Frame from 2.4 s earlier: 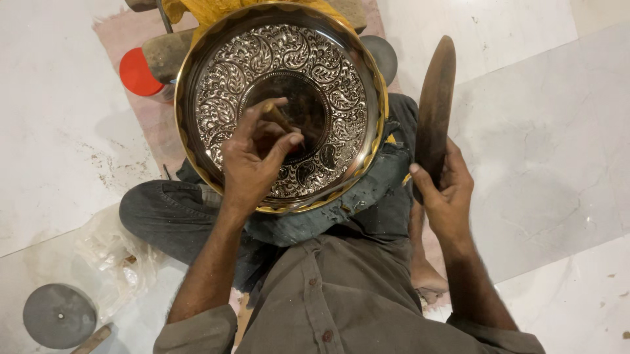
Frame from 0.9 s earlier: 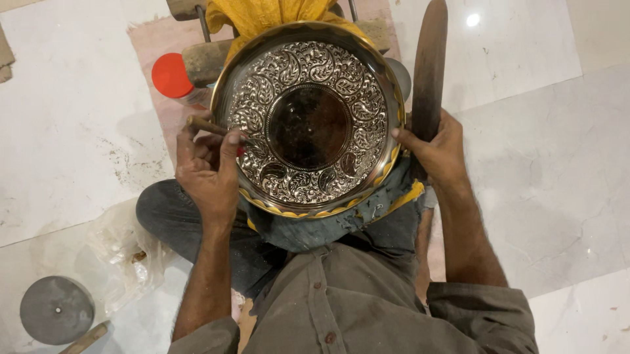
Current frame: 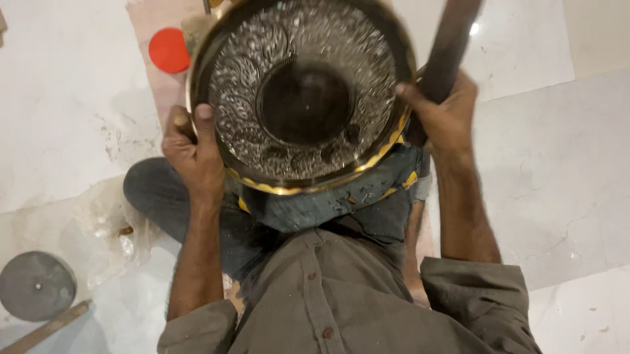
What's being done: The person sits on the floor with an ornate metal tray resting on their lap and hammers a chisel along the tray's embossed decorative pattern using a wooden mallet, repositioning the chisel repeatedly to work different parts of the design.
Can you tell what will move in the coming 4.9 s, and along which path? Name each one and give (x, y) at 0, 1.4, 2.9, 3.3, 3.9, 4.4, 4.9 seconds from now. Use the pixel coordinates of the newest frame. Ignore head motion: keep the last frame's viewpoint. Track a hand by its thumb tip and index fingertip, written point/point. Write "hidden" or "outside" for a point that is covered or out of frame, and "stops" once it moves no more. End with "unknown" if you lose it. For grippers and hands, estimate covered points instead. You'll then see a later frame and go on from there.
small metal chisel: (184, 123) (213, 125) (274, 196) (258, 167) (243, 182) (210, 182) (265, 79)
flat wooden mallet: (448, 51) (433, 48) (340, 185) (338, 165) (379, 110) (422, 112) (490, 67)
left hand: (202, 105)/(195, 137) (223, 102)/(226, 133) (285, 184)/(285, 175) (276, 162)/(254, 138) (264, 169)/(239, 151) (235, 180)/(217, 178) (282, 87)/(271, 74)
right hand: (397, 88)/(413, 78) (402, 78)/(421, 55) (379, 176)/(370, 161) (382, 152)/(371, 139) (371, 153)/(402, 84) (401, 153)/(423, 112) (450, 126)/(488, 78)

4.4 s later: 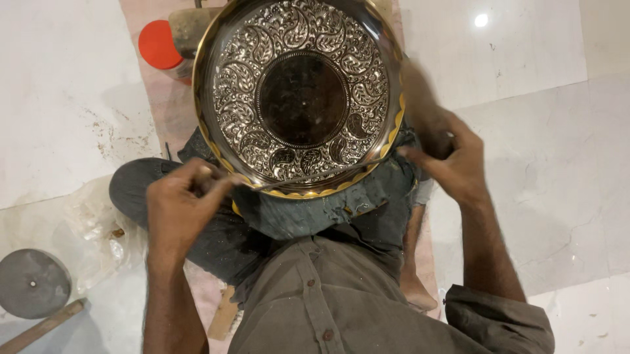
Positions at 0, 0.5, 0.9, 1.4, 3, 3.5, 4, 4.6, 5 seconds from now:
small metal chisel: (207, 180) (262, 76) (299, 22) (302, 19) (307, 20) (309, 17) (312, 17) (291, 40) (308, 88)
flat wooden mallet: (425, 110) (499, 66) (424, 51) (404, 4) hidden hidden hidden (473, 102) (441, 156)
left hand: (232, 178)/(214, 176) (280, 84)/(269, 71) (317, 40)/(303, 4) (321, 36)/(299, 4) (322, 39)/outside (323, 42)/outside (326, 41)/outside (308, 63)/(286, 17) (317, 110)/(308, 68)
right hand: (402, 152)/(426, 110) (454, 127)/(496, 77) (448, 106)/(473, 51) (454, 47)/outside unknown

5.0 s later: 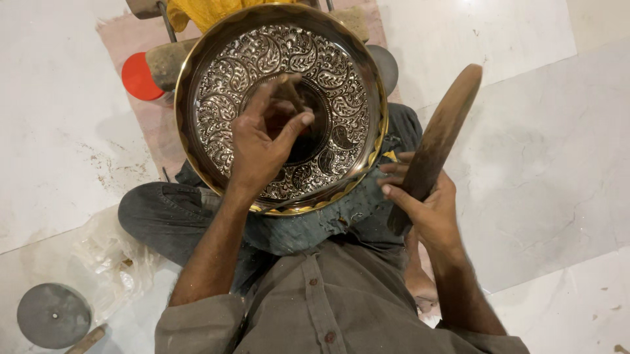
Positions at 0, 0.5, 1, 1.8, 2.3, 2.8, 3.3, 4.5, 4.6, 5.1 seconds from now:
small metal chisel: (295, 97) (321, 126) (354, 155) (353, 155) (354, 154) (355, 157) stops
flat wooden mallet: (436, 148) (417, 148) (418, 158) (436, 149) (419, 160) (408, 164) (437, 168) (414, 176) (426, 177) (435, 182)
left hand: (306, 117)/(293, 77) (326, 148)/(324, 109) (344, 170)/(365, 144) (346, 171)/(363, 141) (346, 171)/(366, 146) (347, 173)/(368, 146) (347, 172)/(370, 150) (341, 168)/(371, 150) (343, 170)/(374, 150) (343, 172)/(371, 156)
right hand: (388, 190)/(402, 158) (405, 192)/(426, 153) (424, 200)/(435, 156) (431, 195)/(439, 153) (428, 196)/(438, 158) (432, 200)/(439, 161) (427, 204)/(438, 168) (426, 209)/(436, 178) (424, 211)/(440, 175) (424, 210)/(442, 174)

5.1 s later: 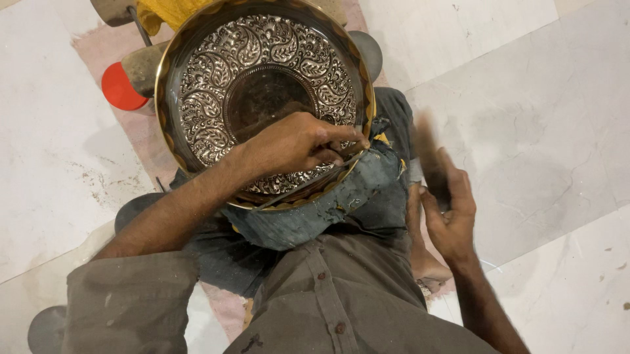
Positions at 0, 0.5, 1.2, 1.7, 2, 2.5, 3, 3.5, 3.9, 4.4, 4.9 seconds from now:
flat wooden mallet: (431, 162) (419, 155) (404, 159) (435, 169) (430, 171) (417, 150) (416, 146) (407, 150) (404, 155) (432, 165) (420, 159)

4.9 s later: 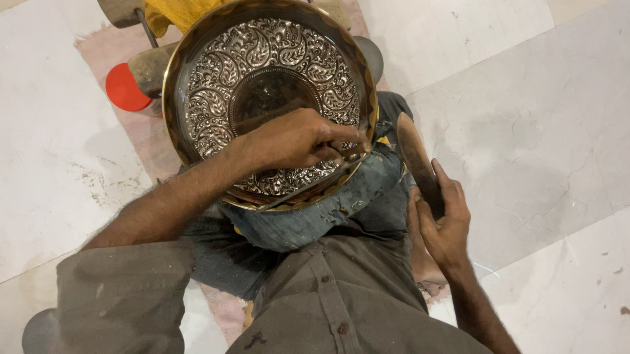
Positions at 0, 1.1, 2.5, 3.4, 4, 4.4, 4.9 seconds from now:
flat wooden mallet: (419, 163) (434, 164) (465, 131) (424, 156) (405, 157) (403, 162) (429, 171)
right hand: (421, 198)/(433, 161) (416, 192)/(431, 158) (425, 178)/(449, 137) (417, 188)/(431, 152) (421, 190)/(432, 155) (420, 190)/(436, 161) (420, 198)/(437, 169)

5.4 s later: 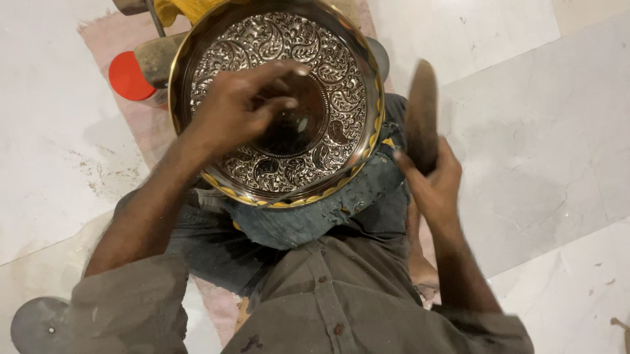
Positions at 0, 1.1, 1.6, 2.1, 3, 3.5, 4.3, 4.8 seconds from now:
small metal chisel: (292, 87) (335, 102) (371, 113) (372, 114) (374, 117) (377, 120) stops
flat wooden mallet: (422, 123) (440, 98) (442, 134) (458, 125) (423, 133) (432, 138) (483, 142) (426, 142)
left hand: (291, 106)/(304, 68) (329, 124)/(344, 93) (352, 124)/(384, 101) (353, 124)/(384, 101) (359, 126)/(392, 103) (359, 130)/(394, 111) stops
right hand: (396, 156)/(410, 144) (421, 132)/(438, 108) (436, 174)/(456, 135) (431, 166)/(453, 128) (429, 168)/(454, 134) (430, 168)/(459, 136) (426, 173)/(458, 144) (415, 182)/(434, 145)

